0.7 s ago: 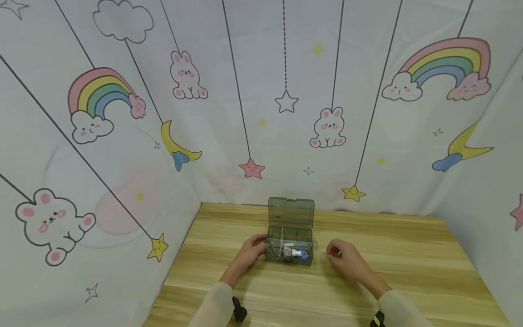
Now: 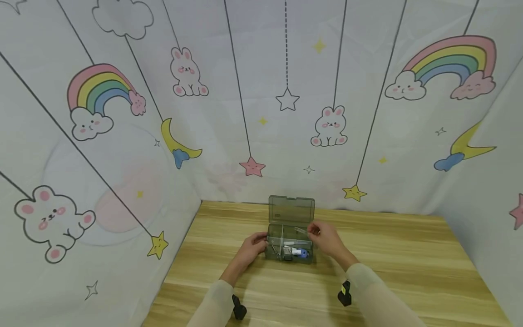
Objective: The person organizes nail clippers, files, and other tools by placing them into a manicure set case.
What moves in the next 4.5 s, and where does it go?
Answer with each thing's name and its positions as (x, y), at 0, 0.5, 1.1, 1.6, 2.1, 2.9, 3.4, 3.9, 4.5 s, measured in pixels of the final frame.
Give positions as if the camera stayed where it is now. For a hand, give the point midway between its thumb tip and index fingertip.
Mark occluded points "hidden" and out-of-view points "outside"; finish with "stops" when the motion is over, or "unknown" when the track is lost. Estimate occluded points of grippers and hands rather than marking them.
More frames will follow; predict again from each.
flat metal nail file: hidden hidden hidden hidden (366, 277) (366, 270) (365, 270) (360, 269) (341, 254)
right hand: (302, 232) (296, 231) (303, 231) (325, 243) (352, 254) (357, 267) (358, 268) (356, 269) (339, 253)

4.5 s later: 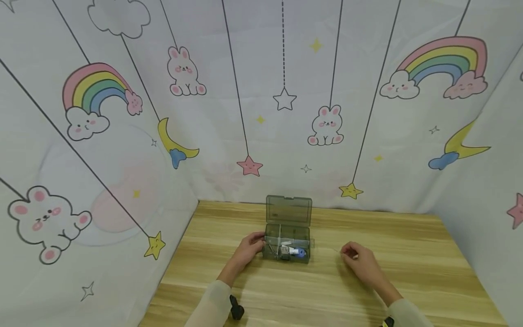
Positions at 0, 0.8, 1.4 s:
flat metal nail file: (338, 252) (306, 228) (294, 227)
right hand: (336, 251) (304, 229) (293, 227)

